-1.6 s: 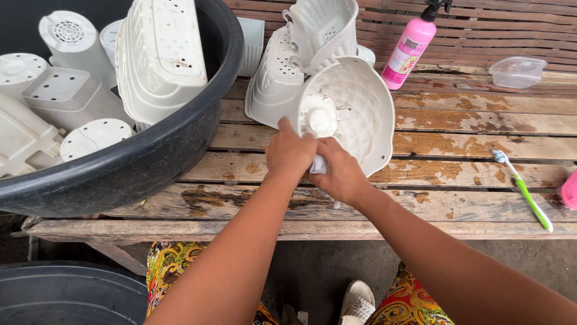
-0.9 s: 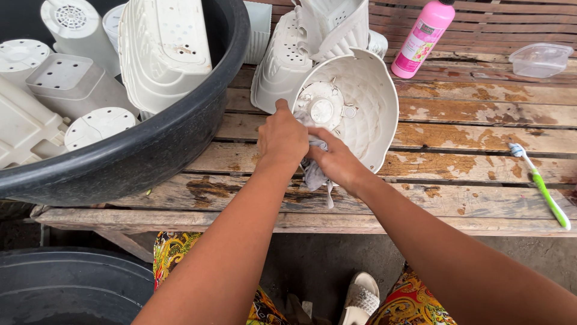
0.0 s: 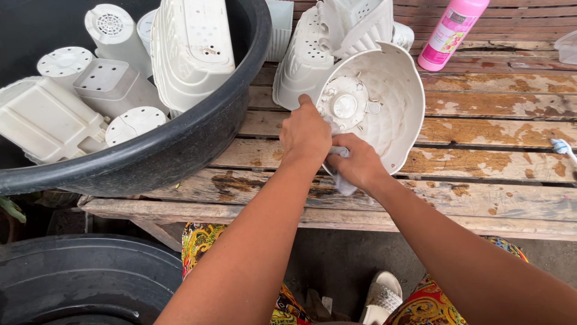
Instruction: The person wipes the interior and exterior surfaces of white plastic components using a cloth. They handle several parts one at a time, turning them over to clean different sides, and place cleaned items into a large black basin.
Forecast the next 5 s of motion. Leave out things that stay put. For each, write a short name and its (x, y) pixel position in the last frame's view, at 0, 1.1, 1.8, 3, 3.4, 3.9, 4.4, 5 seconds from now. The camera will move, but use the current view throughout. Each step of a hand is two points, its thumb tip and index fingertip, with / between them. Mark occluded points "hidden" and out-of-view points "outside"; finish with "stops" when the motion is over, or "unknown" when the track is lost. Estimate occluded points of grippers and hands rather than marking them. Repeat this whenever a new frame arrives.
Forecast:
gray cleaning cloth: (341, 168) (346, 169) (337, 155) (329, 143) (335, 164) (342, 157) (337, 152) (340, 151)
left hand: (317, 125)/(302, 105) (320, 131)/(299, 111) (317, 133)/(297, 111) (314, 128)/(293, 114) (315, 129)/(290, 114) (319, 136)/(297, 117) (312, 111)/(297, 108) (326, 152)/(304, 115)
right hand: (329, 158)/(328, 144) (322, 155)/(323, 141) (326, 158)/(327, 145) (320, 147)/(315, 130) (316, 148)/(309, 141) (327, 162)/(325, 149) (330, 162)/(329, 141) (334, 158)/(335, 143)

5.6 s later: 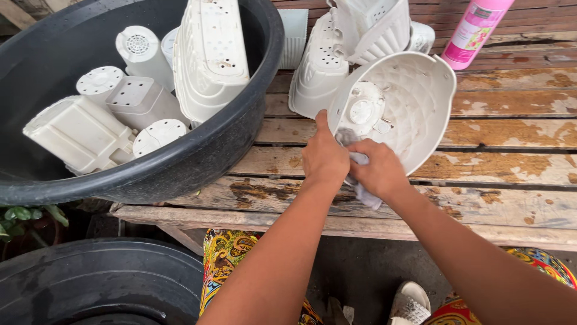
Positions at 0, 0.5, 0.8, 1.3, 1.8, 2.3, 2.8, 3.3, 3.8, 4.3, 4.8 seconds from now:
gray cleaning cloth: (357, 164) (356, 161) (361, 162) (370, 149) (378, 133) (349, 131) (358, 126) (352, 123) (374, 141) (398, 126) (419, 114)
left hand: (341, 149)/(321, 109) (339, 154)/(319, 115) (339, 150)/(321, 110) (331, 143)/(315, 112) (335, 144)/(314, 107) (344, 137)/(321, 109) (338, 141)/(322, 110) (340, 141)/(320, 110) (336, 137)/(317, 120) (365, 142)/(362, 99) (358, 137)/(337, 86)
right hand: (346, 161)/(346, 150) (347, 162)/(349, 154) (350, 166)/(354, 155) (369, 156)/(369, 144) (373, 124)/(381, 116) (349, 136)/(339, 119) (358, 120)/(359, 107) (345, 140)/(338, 121) (370, 142)/(369, 127) (397, 121)/(398, 103) (420, 114)/(433, 83)

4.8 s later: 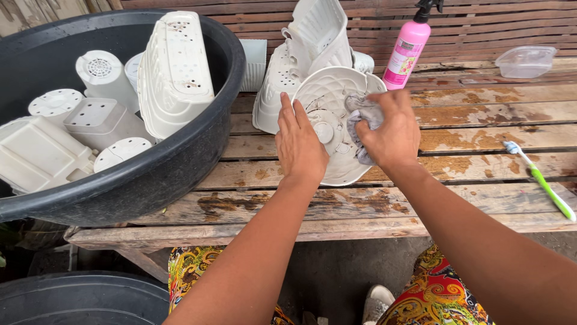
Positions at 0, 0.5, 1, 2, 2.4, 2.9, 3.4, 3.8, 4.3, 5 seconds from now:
round white quilted plastic pot: (341, 125) (350, 130) (358, 127) (359, 136) (339, 133) (342, 128) (332, 131) (328, 125) (323, 134) (321, 135)
gray cleaning cloth: (362, 125) (368, 137) (377, 142) (391, 93) (330, 76) (349, 88) (328, 81) (350, 81) (336, 75) (342, 81)
left hand: (315, 146)/(293, 102) (332, 150)/(311, 97) (349, 196)/(356, 146) (369, 91)/(356, 96) (317, 76)/(325, 93) (320, 84)/(330, 100) (304, 81)/(315, 84) (296, 77)/(305, 91) (311, 82)/(282, 108) (299, 87)/(282, 110)
right hand: (363, 124)/(371, 99) (368, 121)/(404, 101) (378, 123)/(401, 123) (408, 81)/(403, 84) (337, 60)/(347, 62) (351, 63)/(363, 68) (321, 91)/(331, 81) (357, 63)/(367, 71) (327, 61)/(339, 59) (342, 68)/(354, 67)

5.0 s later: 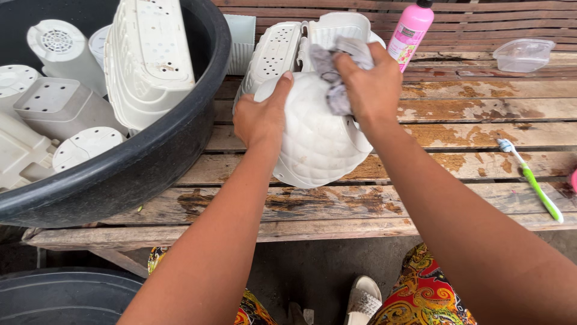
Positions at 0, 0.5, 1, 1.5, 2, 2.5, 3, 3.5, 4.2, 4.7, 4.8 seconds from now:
round white quilted plastic pot: (314, 131) (314, 132) (310, 133) (309, 132) (304, 135) (307, 138) (315, 130) (273, 78) (91, 66) (6, 90) outside
gray cleaning cloth: (339, 72) (336, 77) (340, 82) (342, 84) (324, 95) (337, 97) (375, 126) (356, 65) (175, 13) (103, 51) (91, 64)
left hand: (293, 77)/(272, 102) (308, 81)/(260, 72) (314, 84)/(258, 80) (311, 86)/(260, 79) (298, 92)/(265, 82) (304, 89)/(256, 85) (305, 74)/(256, 77) (288, 32)/outside outside outside outside
right hand: (341, 59)/(353, 57) (338, 64)/(354, 61) (340, 67)/(352, 59) (343, 68)/(357, 63) (315, 104)/(324, 91) (342, 82)/(346, 83) (378, 93)/(361, 99) (357, 16)/(333, 27) outside (72, 23)/(89, 23) (65, 43)/(85, 28)

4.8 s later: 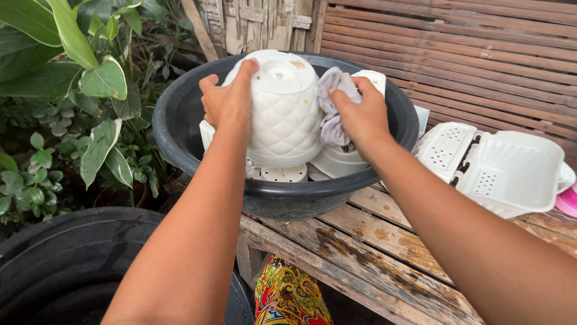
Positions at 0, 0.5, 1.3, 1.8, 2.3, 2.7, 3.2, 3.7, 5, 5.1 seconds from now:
round white quilted plastic pot: (279, 110) (239, 123) (223, 124) (243, 124) stops
gray cleaning cloth: (335, 107) (307, 115) (317, 115) (364, 113) (436, 145) (455, 217) (489, 211) (522, 206) (431, 203) (433, 202)
white ribbed rectangular planter: (512, 173) (512, 173) (512, 173) (512, 173) (512, 173) (507, 156) (525, 166) (525, 194) (455, 217) (453, 212)
left hand: (255, 65)/(211, 76) (201, 87)/(182, 95) (253, 133)/(238, 100) (290, 124)/(270, 94) (401, 155)/(403, 136) (400, 149)/(404, 139) (436, 157)/(450, 151) (488, 196)/(489, 182) (401, 153)/(397, 161) (416, 155)/(409, 163)
right hand: (333, 92)/(342, 86) (308, 112)/(315, 89) (316, 108)/(326, 90) (366, 105)/(375, 98) (438, 135)/(458, 129) (454, 195)/(485, 185) (490, 190)/(506, 186) (533, 183)/(539, 176) (425, 199)/(441, 184) (417, 208)/(435, 185)

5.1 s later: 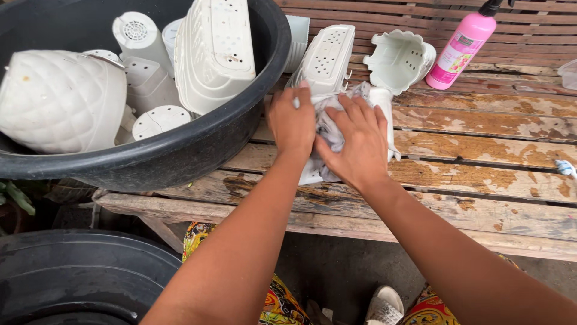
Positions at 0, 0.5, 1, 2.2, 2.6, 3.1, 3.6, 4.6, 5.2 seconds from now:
gray cleaning cloth: (330, 130) (361, 121) (340, 122) (382, 138) (398, 129) (399, 80) (367, 78) (382, 73) (374, 73)
white ribbed rectangular planter: (341, 137) (341, 132) (342, 127) (338, 127) (340, 132) (354, 107) (331, 111) (341, 108) (335, 109)
left hand: (304, 84)/(303, 94) (314, 86)/(313, 104) (310, 86)/(312, 101) (328, 89)/(322, 87) (375, 97)/(354, 91) (337, 57)/(332, 87) (352, 27)/(338, 55) (359, 30)/(341, 68) (351, 29)/(337, 69)
right hand: (318, 141)/(327, 111) (355, 122)/(365, 105) (327, 131)/(335, 113) (381, 127)/(393, 118) (402, 115)/(409, 112) (397, 60)/(414, 55) (363, 59)/(383, 51) (383, 52)/(399, 49) (375, 53)/(390, 48)

